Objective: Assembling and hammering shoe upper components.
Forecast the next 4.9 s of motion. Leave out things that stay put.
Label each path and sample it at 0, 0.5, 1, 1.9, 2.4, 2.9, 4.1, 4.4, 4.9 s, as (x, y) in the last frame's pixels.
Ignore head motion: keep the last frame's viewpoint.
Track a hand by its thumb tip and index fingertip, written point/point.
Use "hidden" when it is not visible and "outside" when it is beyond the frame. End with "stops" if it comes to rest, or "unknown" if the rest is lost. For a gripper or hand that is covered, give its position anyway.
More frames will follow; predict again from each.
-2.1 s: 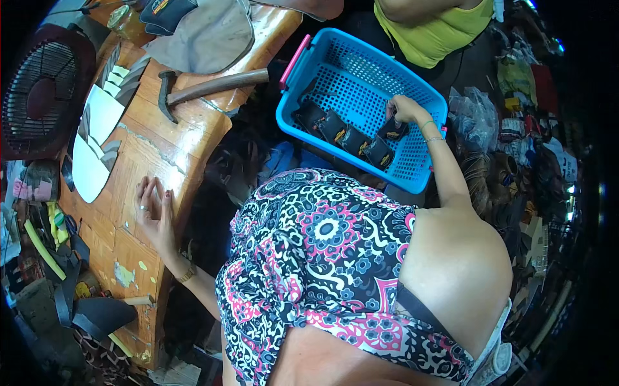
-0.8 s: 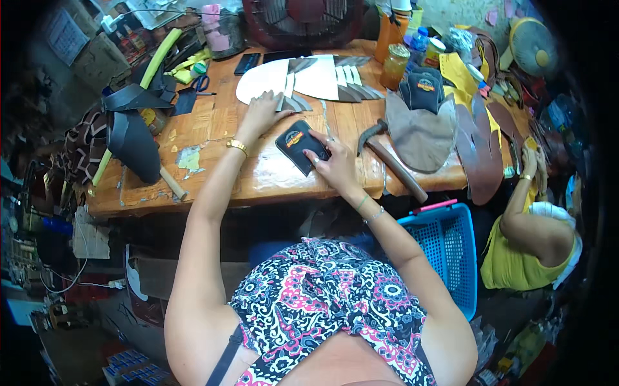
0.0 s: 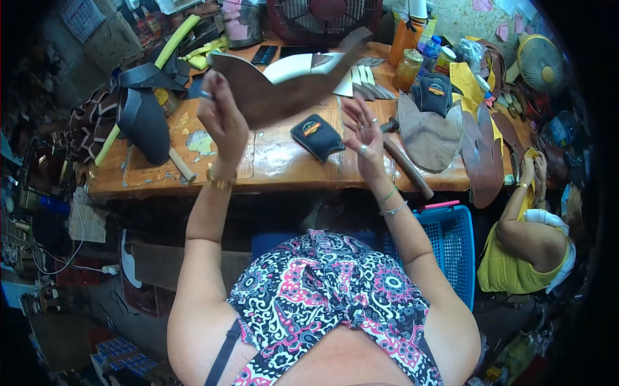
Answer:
brown leather vamp with white lining: (269, 96) (374, 195) (355, 213) (338, 199) (337, 200) (340, 199) (343, 194) stops
left hand: (221, 83)/(224, 79) (320, 144)/(293, 119) (322, 140)/(305, 102) (325, 164)/(336, 146) (322, 166)/(333, 151) (310, 173)/(334, 156) (319, 183)/(332, 155) (322, 183)/(331, 154) (330, 180)/(335, 155)
right hand: (342, 140)/(357, 95) (405, 201)/(399, 190) (379, 197)/(380, 182) (352, 178)/(356, 165) (349, 173)/(354, 162) (350, 170)/(357, 161) (346, 169)/(354, 161) (346, 169)/(353, 161) (345, 167)/(352, 155)

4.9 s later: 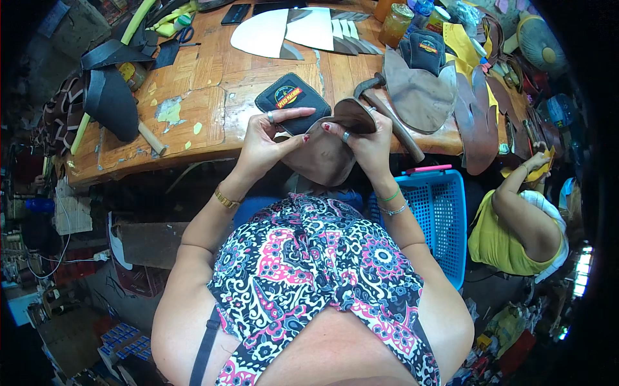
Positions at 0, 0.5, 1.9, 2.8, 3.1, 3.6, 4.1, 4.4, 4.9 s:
black shoe tongue with logo: (292, 102) (289, 95) (287, 85) (298, 80) (290, 104) (295, 137) (303, 142) (296, 138) (297, 142)
brown leather vamp with white lining: (325, 154) (328, 142) (332, 149) (323, 156) (315, 140) (287, 87) (288, 93) stops
wooden-handled cobbler's hammer: (391, 119) (391, 119) (391, 119) (391, 119) (391, 119) (391, 119) (391, 119) (391, 119) (378, 101)
left hand: (309, 141)/(314, 113) (306, 127)/(307, 107) (296, 123)/(295, 99) (301, 119)/(238, 42) (282, 120)/(292, 78) (274, 129)/(287, 115) (305, 171)/(298, 117) (292, 158)/(293, 120) (295, 163)/(301, 123)
right hand: (327, 126)/(334, 113) (349, 117)/(354, 96) (331, 122)/(338, 106) (340, 120)/(370, 54) (333, 122)/(347, 59) (322, 122)/(309, 115) (328, 152)/(306, 115) (329, 155)/(337, 108) (401, 128)/(405, 101)

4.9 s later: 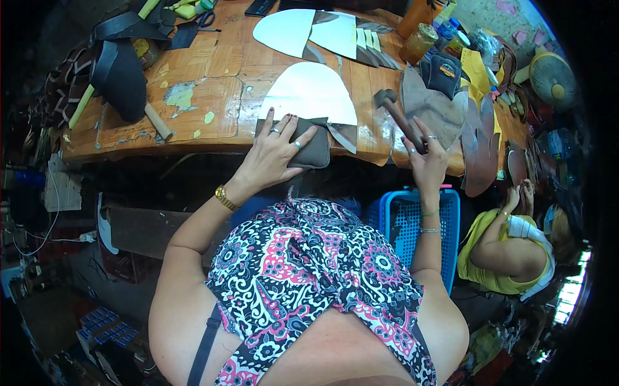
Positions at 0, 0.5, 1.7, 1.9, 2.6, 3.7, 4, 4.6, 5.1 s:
black shoe tongue with logo: (309, 145) (311, 147) (311, 145) (311, 148) (311, 144) (326, 118) (333, 114) (447, 77) (447, 77)
brown leather vamp with white lining: (308, 96) (307, 98) (305, 96) (309, 96) (308, 96) (323, 107) (336, 145) (426, 114) (435, 121)
wooden-handled cobbler's hammer: (399, 119) (355, 124) (356, 125) (332, 136) (343, 121) (374, 108) (380, 111) stops
left hand: (304, 165)/(317, 126) (303, 169)/(318, 130) (305, 168)/(317, 132) (305, 168)/(316, 132) (302, 165)/(315, 131) (303, 105)/(309, 100) (317, 81)/(323, 74) (367, 130)/(377, 99) (360, 152)/(380, 138)
right hand: (409, 144)/(417, 118) (368, 157)/(372, 130) (358, 155)/(363, 128) (346, 159)/(347, 132) (349, 153)/(354, 131) (369, 139)/(383, 109) (352, 155)/(357, 126) (449, 112)/(470, 105) (407, 260)/(413, 254)

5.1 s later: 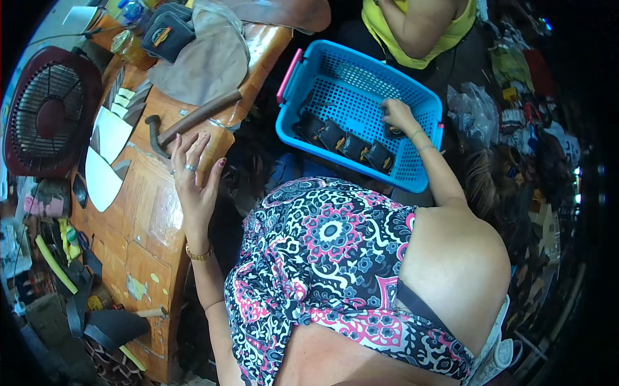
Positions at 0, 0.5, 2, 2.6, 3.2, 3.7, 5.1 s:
black shoe tongue with logo: (393, 127) (391, 122) (120, 251) (117, 226) (114, 230) (138, 210) (146, 220)
brown leather vamp with white lining: (102, 180) (102, 180) (108, 189) (148, 208) (183, 204) (215, 222) (203, 213)
left hand: (218, 160)/(208, 136) (221, 174)/(210, 150) (144, 242)/(127, 236) (159, 218)/(125, 214) (129, 246)/(124, 221) (157, 221)/(150, 206) (189, 240)/(166, 210)
right hand: (382, 119)/(379, 108) (382, 127)/(402, 103) (124, 169)/(104, 165) (158, 170)/(135, 154) (191, 149)/(175, 143) (187, 188)/(157, 185) (180, 202)/(166, 176)

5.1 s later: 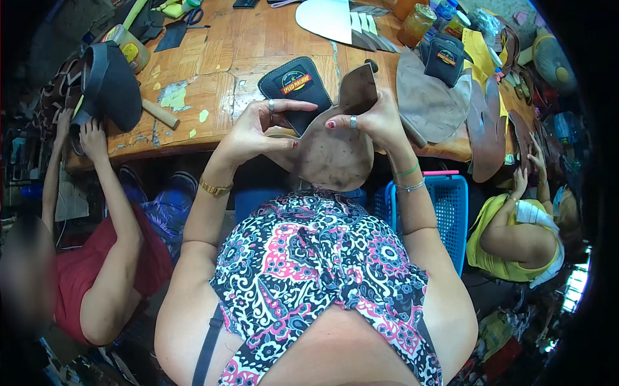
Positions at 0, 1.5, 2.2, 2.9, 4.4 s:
black shoe tongue with logo: (295, 92) (297, 95) (287, 89) (292, 83) (333, 90)
brown leather vamp with white lining: (334, 152) (342, 142) (340, 144) (344, 144) (327, 156)
left hand: (296, 144)/(312, 110) (307, 136)/(314, 109) (305, 120)/(300, 101) (306, 120)/(305, 105) (292, 124)/(287, 86)
right hand: (329, 124)/(342, 101) (333, 119)/(344, 96) (337, 115)/(351, 90) (344, 122)/(353, 102) (357, 142)/(366, 116)

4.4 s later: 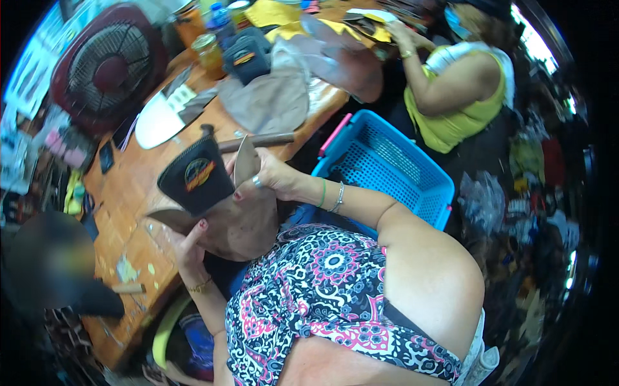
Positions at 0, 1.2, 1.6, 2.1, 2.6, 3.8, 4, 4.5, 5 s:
wooden-handled cobbler's hammer: (238, 144) (238, 144) (238, 144) (234, 142) (214, 183) (188, 197) (192, 207) (192, 184) (204, 152)
black shoe tongue with logo: (198, 178) (209, 216) (211, 214) (213, 211) stops
brown leather vamp with white lining: (239, 222) (175, 189) (176, 190) stops
left hand: (201, 223)/(177, 200) (183, 221)/(183, 212) (214, 241)/(199, 204) (223, 227)/(203, 201) (222, 228)/(205, 201) stops
right hand: (240, 199)/(230, 174) (211, 183)/(190, 192) (223, 188)/(188, 192) (265, 141)/(241, 127) (241, 182)/(227, 169) (215, 197)/(191, 183) (216, 203)/(194, 191) (220, 189)/(197, 168) (230, 167)/(216, 143)

